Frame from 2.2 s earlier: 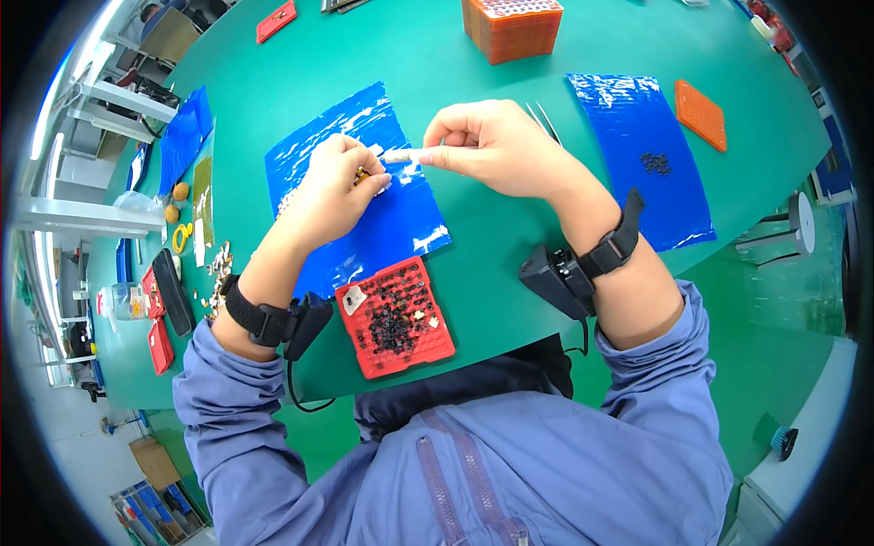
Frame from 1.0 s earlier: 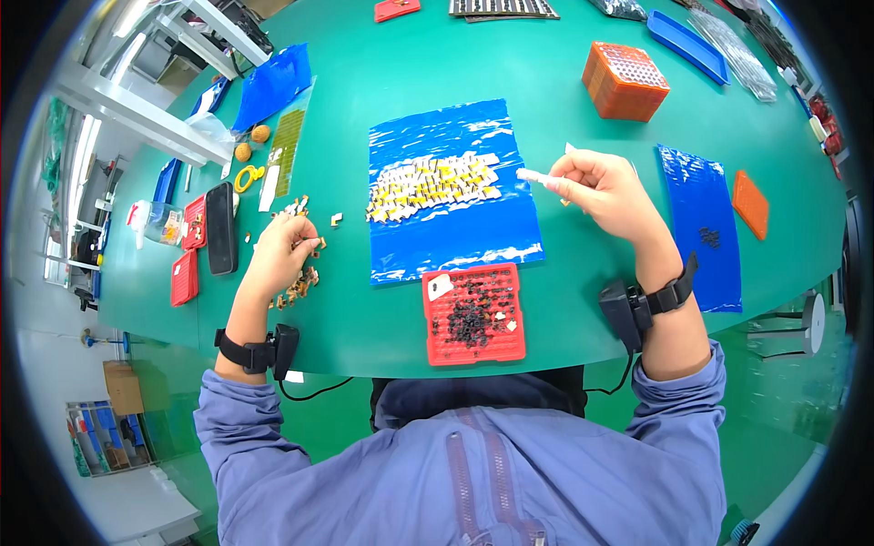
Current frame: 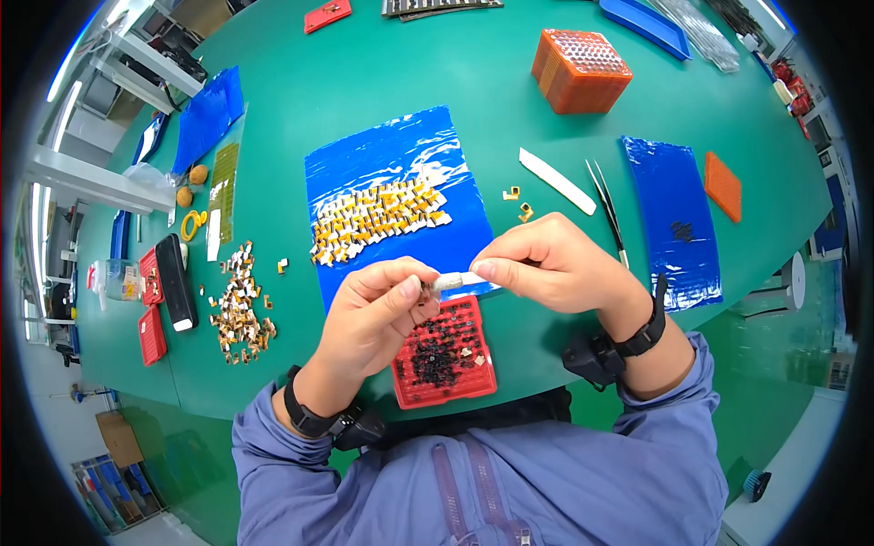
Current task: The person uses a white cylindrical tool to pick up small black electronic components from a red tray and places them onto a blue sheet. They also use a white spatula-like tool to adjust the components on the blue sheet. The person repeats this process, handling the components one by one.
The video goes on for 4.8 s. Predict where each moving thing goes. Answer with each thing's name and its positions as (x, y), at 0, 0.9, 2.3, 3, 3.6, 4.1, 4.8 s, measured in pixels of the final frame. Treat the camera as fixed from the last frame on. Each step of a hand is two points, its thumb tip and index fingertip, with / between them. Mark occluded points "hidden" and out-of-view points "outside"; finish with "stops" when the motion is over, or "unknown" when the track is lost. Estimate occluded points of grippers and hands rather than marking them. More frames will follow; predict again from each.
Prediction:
white cylindrical tool: (467, 278) (484, 287) (479, 317) (480, 214) (475, 202) stops
small yellow and white flex component: (425, 288) (435, 302) (448, 331) (416, 269) (422, 198) (418, 210) hidden
left hand: (406, 280)/(427, 272) (424, 299)/(422, 294) (440, 333)/(437, 327) (415, 264)/(409, 261) (444, 209)/(435, 196) (437, 225)/(429, 215) (338, 216)/(337, 200)
right hand: (483, 275)/(477, 279) (488, 290)/(489, 286) (497, 318)/(501, 311) (497, 219)/(504, 219) (493, 206)/(498, 203) (494, 211)/(501, 204) (500, 207)/(510, 209)

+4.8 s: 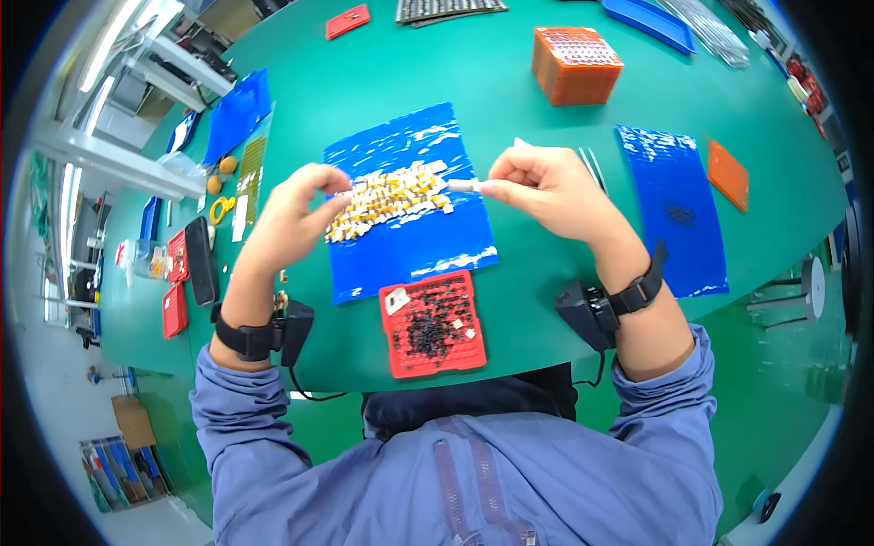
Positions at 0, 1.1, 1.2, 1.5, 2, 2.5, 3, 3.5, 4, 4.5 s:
white cylindrical tool: (471, 186) (469, 250) (468, 248) (448, 256) (463, 259) (463, 265) (454, 269) (457, 277) (456, 285) (476, 276)
small yellow and white flex component: hidden (382, 261) (388, 261) (409, 261) (416, 272) (417, 275) (417, 277) (420, 286) (420, 292) (416, 296)
left hand: (346, 200)/(345, 186) (373, 251)/(386, 251) (379, 250)/(392, 251) (398, 253)/(402, 255) (404, 265)/(406, 264) (404, 267)/(404, 267) (408, 274)/(408, 271) (412, 283)/(409, 277) (414, 292)/(410, 284) (411, 292)/(408, 288)
right hand: (487, 189)/(499, 191) (468, 259)/(476, 252) (469, 260)/(475, 252) (466, 259)/(467, 261) (463, 267)/(463, 261) (465, 267)/(467, 266) (472, 273)/(469, 263) (474, 269)/(475, 273) (478, 286)/(477, 284) (484, 288)/(485, 270)

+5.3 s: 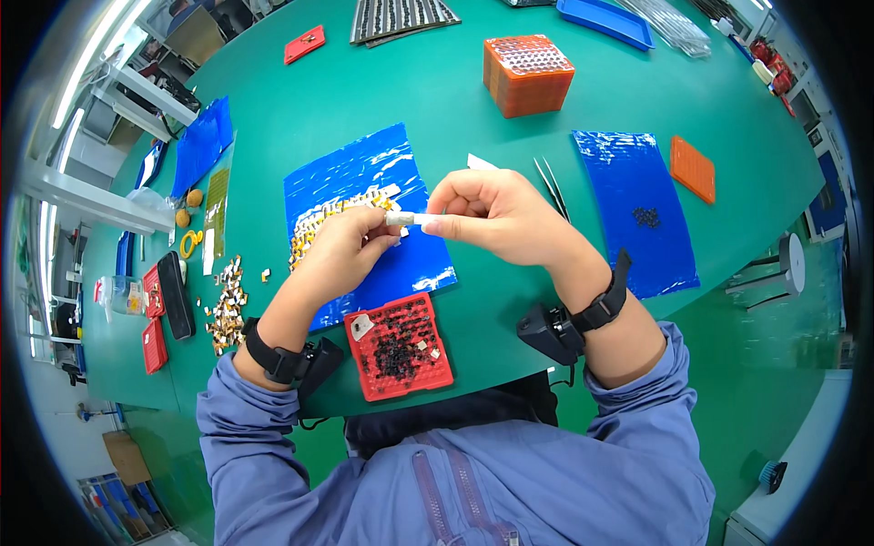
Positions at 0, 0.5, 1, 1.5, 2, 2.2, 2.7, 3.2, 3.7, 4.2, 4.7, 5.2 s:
white cylindrical tool: (415, 218) (416, 220) (424, 218) (433, 216) (428, 225) (424, 251) (414, 289) (416, 296) (427, 294) (414, 309) (415, 312) (414, 316)
small yellow and white flex component: hidden hidden hidden (241, 293) (277, 309) (339, 309) (383, 299) (383, 306) (383, 311) (377, 320) (376, 325) (379, 329)
left hand: (391, 237)/(391, 236) (389, 231)/(386, 225) (295, 239)/(291, 229) (249, 298)/(244, 292) (277, 299)/(280, 292) (335, 314)/(341, 290) (371, 302)/(368, 294) (371, 305)/(371, 297) (369, 309)/(369, 302) (368, 317)/(368, 310) (368, 322)/(365, 315) (371, 328)/(367, 321)
right hand: (428, 226)/(435, 224) (429, 228)/(435, 225) (437, 229)/(444, 225) (443, 224)/(453, 224) (441, 234)/(448, 232) (439, 264)/(443, 255) (430, 286)/(428, 288) (432, 294)/(433, 291) (428, 304)/(434, 295) (425, 312)/(432, 307) (421, 307)/(434, 316) (422, 311)/(429, 311)

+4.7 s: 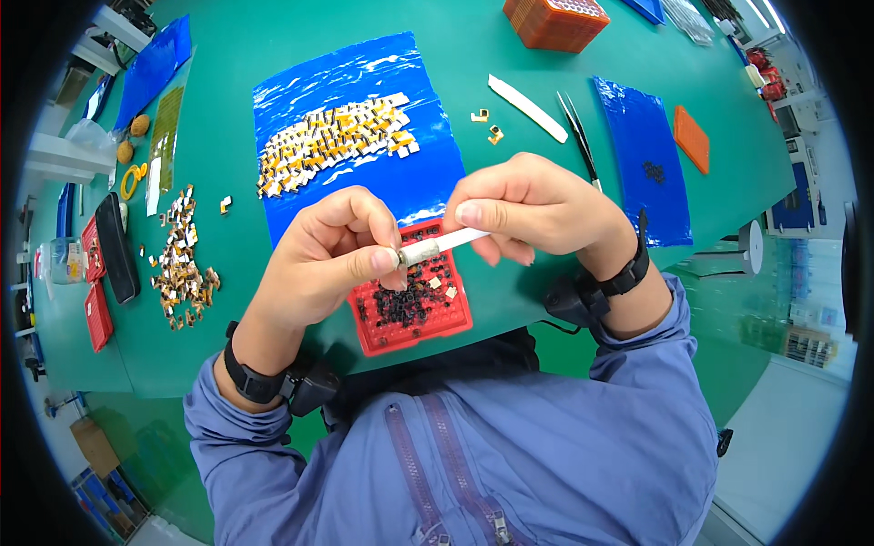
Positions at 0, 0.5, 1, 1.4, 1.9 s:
white cylindrical tool: (445, 242) (446, 247) (465, 234) (447, 159) (445, 101)
small yellow and white flex component: (399, 258) (402, 263) (425, 294) (427, 292) (392, 209)
left hand: (390, 254)/(382, 246) (392, 262)/(384, 254) (416, 297)/(412, 287) (409, 292)/(406, 285) (381, 210)/(383, 197)
right hand: (460, 235)/(467, 247) (461, 240)/(462, 241) (473, 242)/(475, 228) (466, 168)/(473, 161) (457, 112)/(464, 105)

